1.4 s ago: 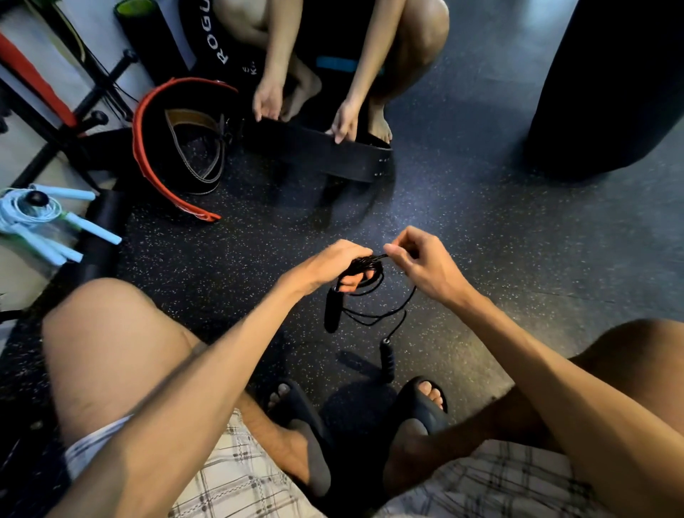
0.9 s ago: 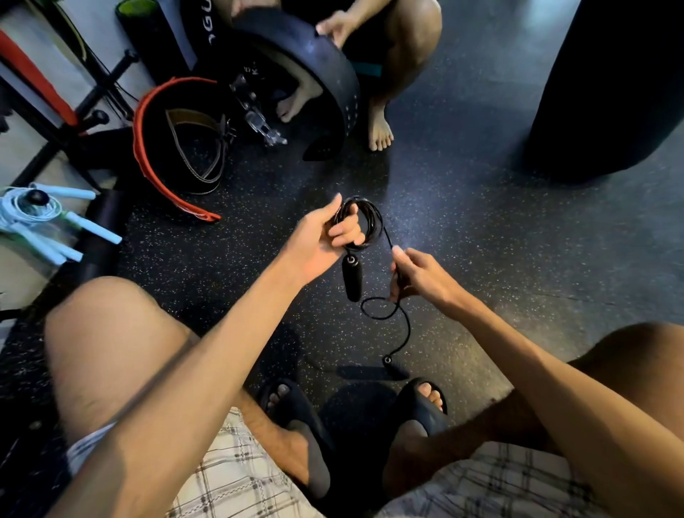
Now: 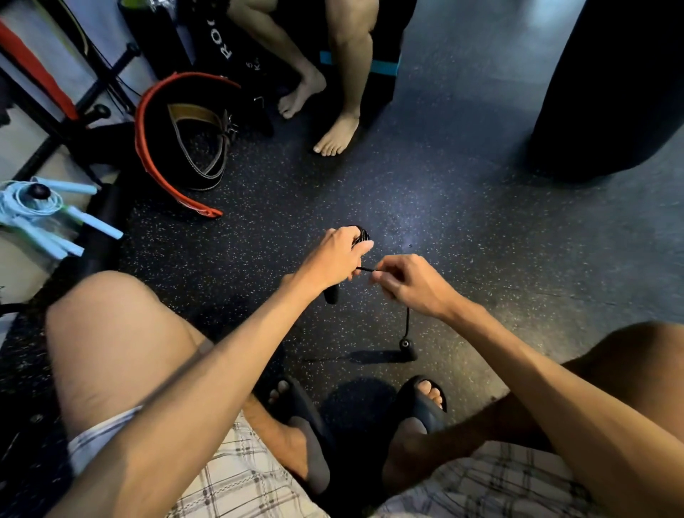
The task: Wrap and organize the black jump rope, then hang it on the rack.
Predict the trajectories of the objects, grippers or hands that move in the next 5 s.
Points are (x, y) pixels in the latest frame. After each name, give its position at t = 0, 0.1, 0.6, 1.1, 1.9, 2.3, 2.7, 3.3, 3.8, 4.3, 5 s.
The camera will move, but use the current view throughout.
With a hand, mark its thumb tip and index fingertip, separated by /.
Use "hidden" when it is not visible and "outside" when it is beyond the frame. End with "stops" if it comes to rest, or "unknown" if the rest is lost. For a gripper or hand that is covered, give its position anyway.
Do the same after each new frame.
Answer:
black jump rope: (356, 248) (359, 267) (373, 273) (356, 218) (356, 247) (364, 277) (372, 250) (360, 234) (380, 237) (385, 259) (339, 238)
left hand: (367, 241)/(358, 255) (369, 247)/(360, 265) (377, 240)/(373, 261) (336, 193)/(357, 200) (358, 241)/(353, 254) (382, 238)/(370, 271) (372, 207)/(374, 238) (357, 206)/(365, 214) (388, 243)/(397, 238) (379, 235)/(379, 238) (319, 219)/(328, 236)
right hand: (377, 271)/(376, 282) (382, 263)/(380, 273) (406, 232)/(399, 252) (388, 254)/(381, 285) (375, 268)/(380, 279) (387, 242)/(400, 254) (393, 232)/(394, 259) (396, 228)/(381, 251) (395, 218)/(389, 243) (398, 228)/(391, 247) (344, 210)/(342, 228)

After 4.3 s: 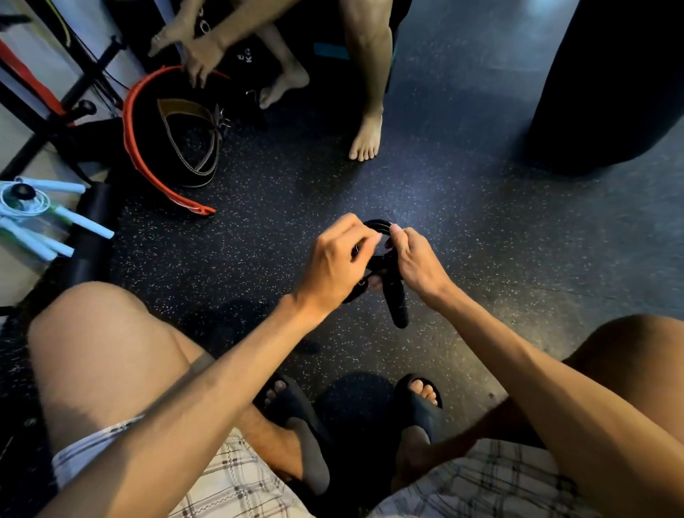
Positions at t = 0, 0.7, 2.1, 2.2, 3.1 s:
black jump rope: (379, 258) (332, 237) (121, 241) (110, 233) (34, 207)
left hand: (373, 234)/(373, 237) (312, 217)/(321, 234) (91, 242)/(111, 239) (82, 234)/(103, 232) outside/(19, 211)
right hand: (392, 226)/(386, 245) (337, 208)/(336, 226) (118, 215)/(118, 227) (109, 209)/(108, 221) (35, 190)/(28, 192)

